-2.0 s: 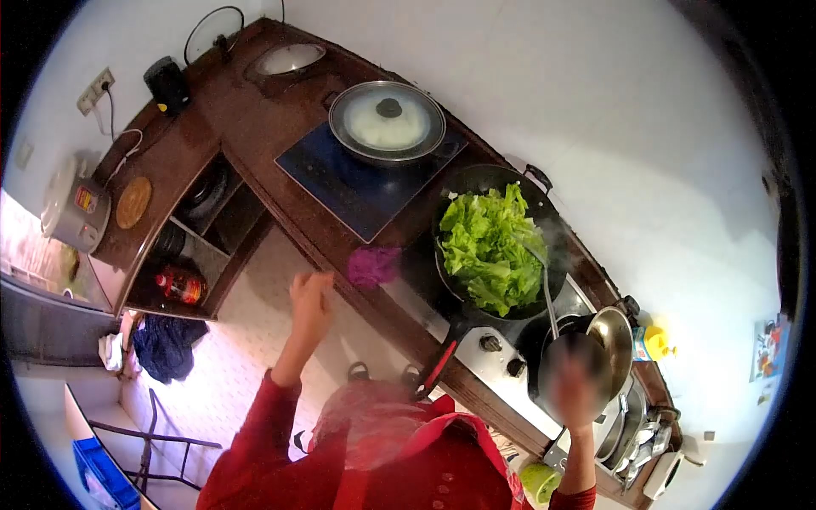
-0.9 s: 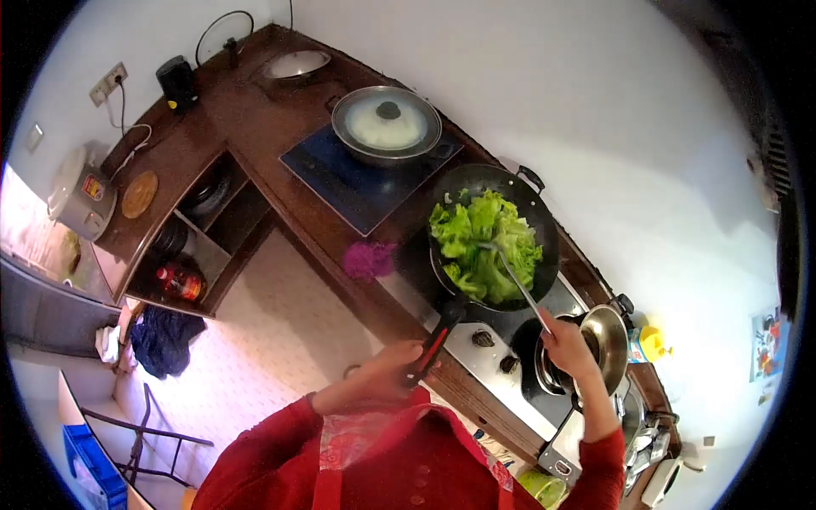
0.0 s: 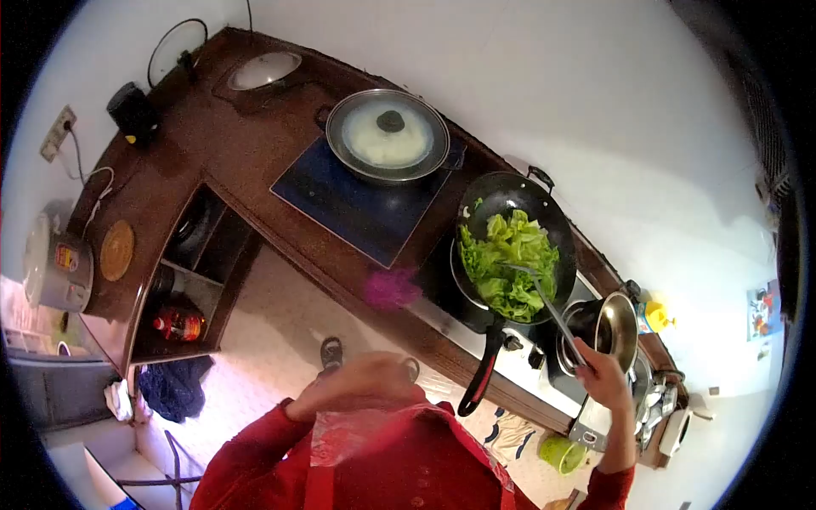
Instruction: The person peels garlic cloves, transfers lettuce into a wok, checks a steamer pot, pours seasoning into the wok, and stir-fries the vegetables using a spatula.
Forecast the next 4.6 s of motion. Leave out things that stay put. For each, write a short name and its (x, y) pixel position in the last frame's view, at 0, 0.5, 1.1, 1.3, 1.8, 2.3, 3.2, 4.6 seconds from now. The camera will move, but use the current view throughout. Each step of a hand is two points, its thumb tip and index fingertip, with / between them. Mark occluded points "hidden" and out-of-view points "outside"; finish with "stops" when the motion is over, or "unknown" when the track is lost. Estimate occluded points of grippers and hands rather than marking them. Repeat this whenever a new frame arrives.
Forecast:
metal spatula: (548, 303) (546, 256) (536, 324) (550, 288) (520, 295) (519, 275) stops
green lettuce leaves: (510, 264) (510, 249) (503, 262) (501, 246) (502, 245) (511, 225) stops
glass lid with black knob: (388, 131) (388, 131) (388, 131) (388, 131) (388, 131) (391, 133) (393, 126) (249, 152)
left hand: (396, 372)/(402, 360) (359, 369)/(366, 364) (378, 367)/(382, 361) (373, 371)/(378, 363) (333, 336)/(338, 329) (379, 118)/(382, 109) (392, 109)/(405, 100) (243, 147)/(246, 137)
right hand: (579, 366)/(575, 338) (551, 305)/(554, 284) (577, 384)/(570, 356) (568, 350)/(568, 323) (531, 360)/(538, 332) (480, 358)/(483, 342) (385, 319)/(396, 304) (358, 268)/(365, 254)

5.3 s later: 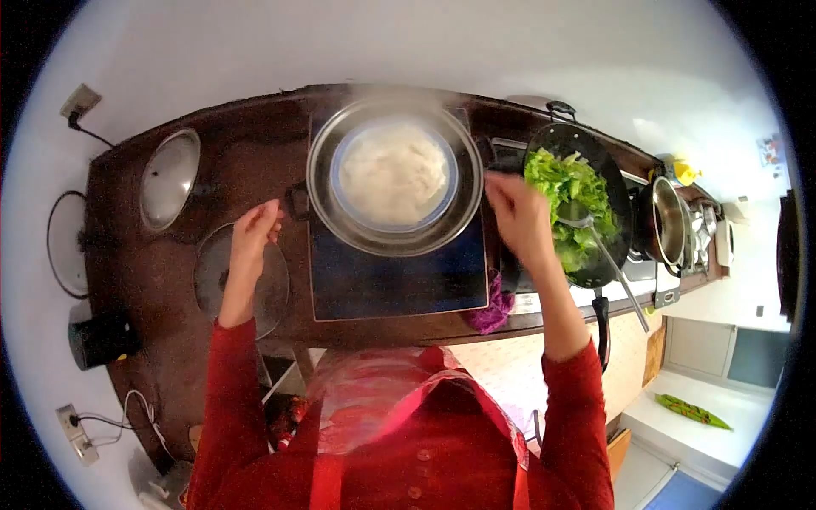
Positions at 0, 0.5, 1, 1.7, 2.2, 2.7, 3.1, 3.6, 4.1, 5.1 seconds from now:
glass lid with black knob: (240, 282) (240, 282) (240, 282) (240, 282) (240, 282) (240, 282) (240, 282) (240, 282) (233, 294) (326, 189)
left hand: (273, 206)/(279, 209) (293, 195)/(294, 196) (293, 200)/(296, 196) (291, 206)/(294, 202) (292, 210)/(290, 202) (291, 210)/(291, 204) (293, 202)/(293, 197) (242, 218)/(245, 213) (238, 289)/(224, 274) (293, 186)/(276, 160)
right hand: (492, 191)/(490, 177) (488, 151)/(495, 150) (492, 148)/(501, 155) (494, 144)/(499, 155) (494, 147)/(502, 152) (498, 159)/(501, 150) (494, 154)/(499, 146) (491, 143)/(492, 129) (470, 295)/(467, 278) (538, 366)/(541, 354)

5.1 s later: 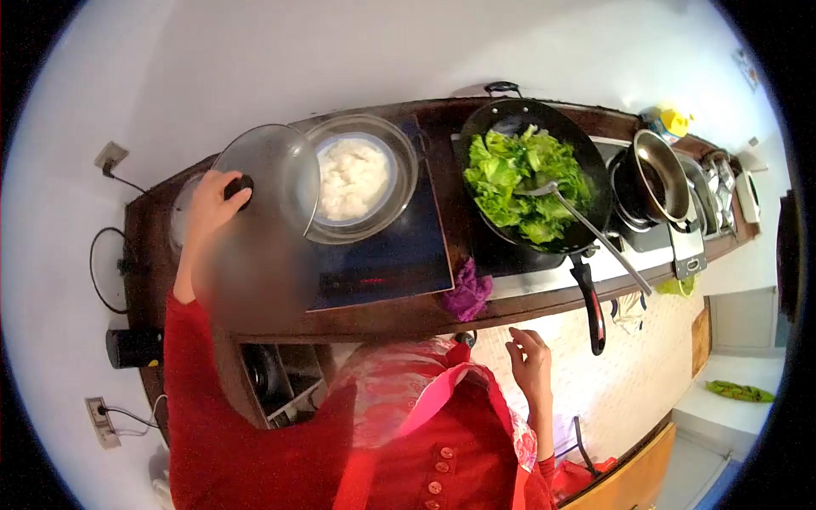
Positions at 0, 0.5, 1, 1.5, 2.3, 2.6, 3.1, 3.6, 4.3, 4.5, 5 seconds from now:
metal spatula: (589, 227) (589, 227) (589, 227) (592, 231) (588, 211) (551, 190) (589, 210) (655, 213) (624, 185) (635, 181) (578, 190)
green lettuce leaves: (525, 182) (525, 182) (525, 182) (525, 182) (533, 176) (523, 170) (539, 180) (560, 213) (537, 193) (540, 194) (521, 198)
glass lid with black knob: (261, 189) (349, 172) (359, 175) (352, 175) stops
left hand: (247, 193)/(238, 178) (338, 169)/(331, 154) (346, 165)/(338, 150) (452, 225)/(460, 191) (606, 309)/(609, 308) (593, 318)/(593, 321) (586, 325)/(587, 329) stops
right hand: (511, 344)/(512, 331) (544, 364)/(546, 351) (571, 362)/(573, 349) (630, 277)/(633, 248) (638, 252)/(627, 227) (616, 227)/(598, 202) (637, 253)/(628, 231) (700, 249)/(686, 229) (670, 211)/(654, 196) (691, 206)/(671, 193) (633, 219)/(617, 201)

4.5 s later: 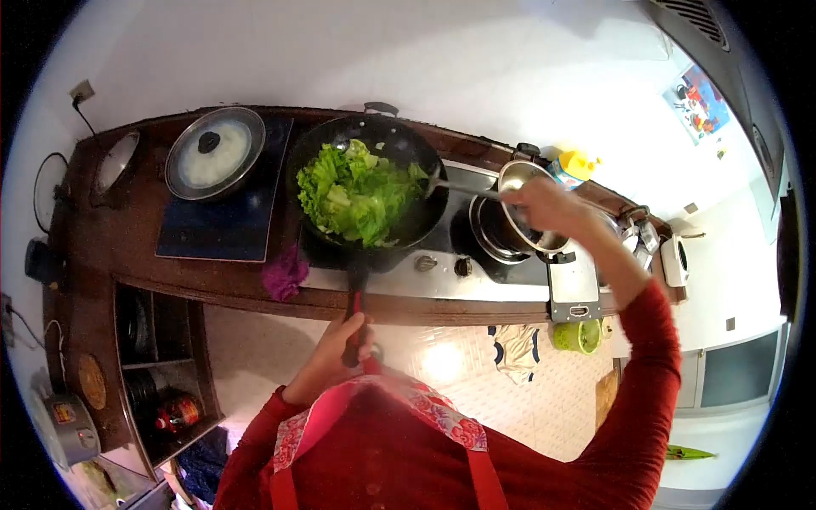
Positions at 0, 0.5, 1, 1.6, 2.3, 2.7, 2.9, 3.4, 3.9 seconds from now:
metal spatula: (469, 190) (402, 193) (411, 213) (410, 247) (415, 181) (453, 225) (429, 250) (421, 211) (414, 185)
green lettuce leaves: (360, 191) (347, 196) (349, 183) (353, 188) (370, 199) (370, 206) (372, 202) (362, 188) (358, 186)
right hand: (527, 210)/(501, 197) (441, 217)/(426, 198) (444, 256)/(434, 231) (474, 274)/(444, 255) (457, 227)/(444, 203) (509, 269)/(487, 243) (488, 286)/(467, 265) (470, 239)/(454, 218) (448, 222)/(434, 199)

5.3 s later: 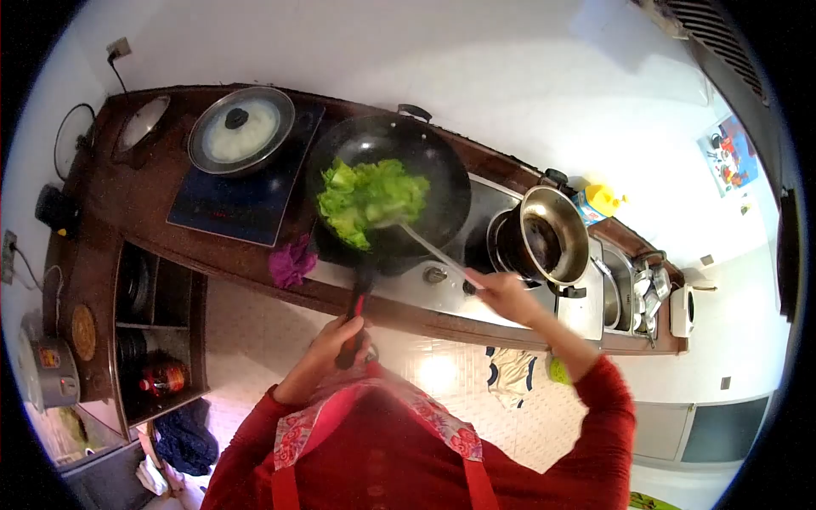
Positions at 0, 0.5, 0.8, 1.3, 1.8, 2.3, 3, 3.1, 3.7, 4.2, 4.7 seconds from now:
metal spatula: (431, 247) (429, 208) (416, 258) (407, 206) (451, 221) (429, 236) (479, 228) (485, 212) (446, 203) (462, 224) (462, 224)
green lettuce leaves: (371, 200) (374, 189) (384, 194) (386, 194) (384, 203) (385, 198) stops
left hand: (358, 318)/(369, 327) (358, 319)/(368, 327) (358, 317)/(369, 325) (355, 318)/(367, 325) (342, 325)/(360, 335) (326, 329)/(341, 334) (309, 341)/(319, 343) (306, 343)/(316, 345) (389, 397)/(387, 396) (503, 419)/(499, 421) (503, 350)/(500, 348)
right hand: (482, 292)/(470, 269) (467, 246)/(456, 225) (467, 292)/(448, 271) (438, 244)/(432, 220) (481, 273)/(476, 247) (479, 284)/(468, 260) (522, 266)/(506, 246) (514, 259)/(503, 236) (470, 264)/(475, 237) (473, 443)/(476, 437) (438, 440)/(444, 435)

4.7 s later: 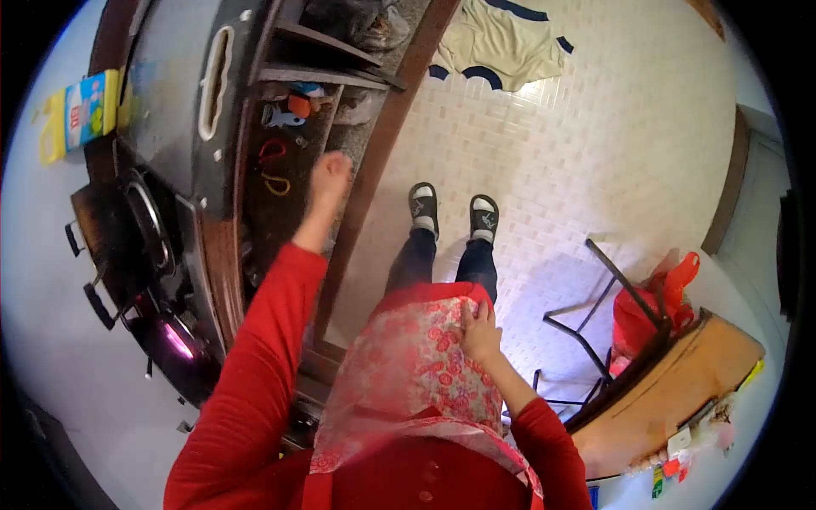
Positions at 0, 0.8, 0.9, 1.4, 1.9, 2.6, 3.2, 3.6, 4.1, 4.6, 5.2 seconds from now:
metal spatula: (153, 359) (153, 359) (153, 359) (153, 359) (153, 359) (158, 407) (201, 428) (208, 424) (211, 423) stops
blue and white salt bag: hidden (302, 120) (312, 171) (227, 413) (177, 430) (92, 400) (115, 378) (126, 385) (123, 385) (108, 373) (116, 379)
left hand: (343, 159)/(344, 159) (304, 135)/(311, 139) (317, 185)/(333, 185) (205, 500)/(187, 481) (182, 473)/(183, 468) (161, 439)/(158, 436) (214, 471)/(211, 462) (221, 468)/(219, 459) (226, 466)/(223, 457) (226, 465)/(224, 457) (232, 469)/(229, 460)
right hand: (455, 330)/(468, 303) (462, 319)/(473, 288) (457, 312)/(468, 268) (249, 438)/(221, 399) (180, 451)/(168, 417) (99, 411)/(93, 390) (116, 381)/(115, 372) (122, 385)/(121, 377) (116, 385)/(115, 377) (105, 375)/(104, 366) (112, 380)/(111, 372)

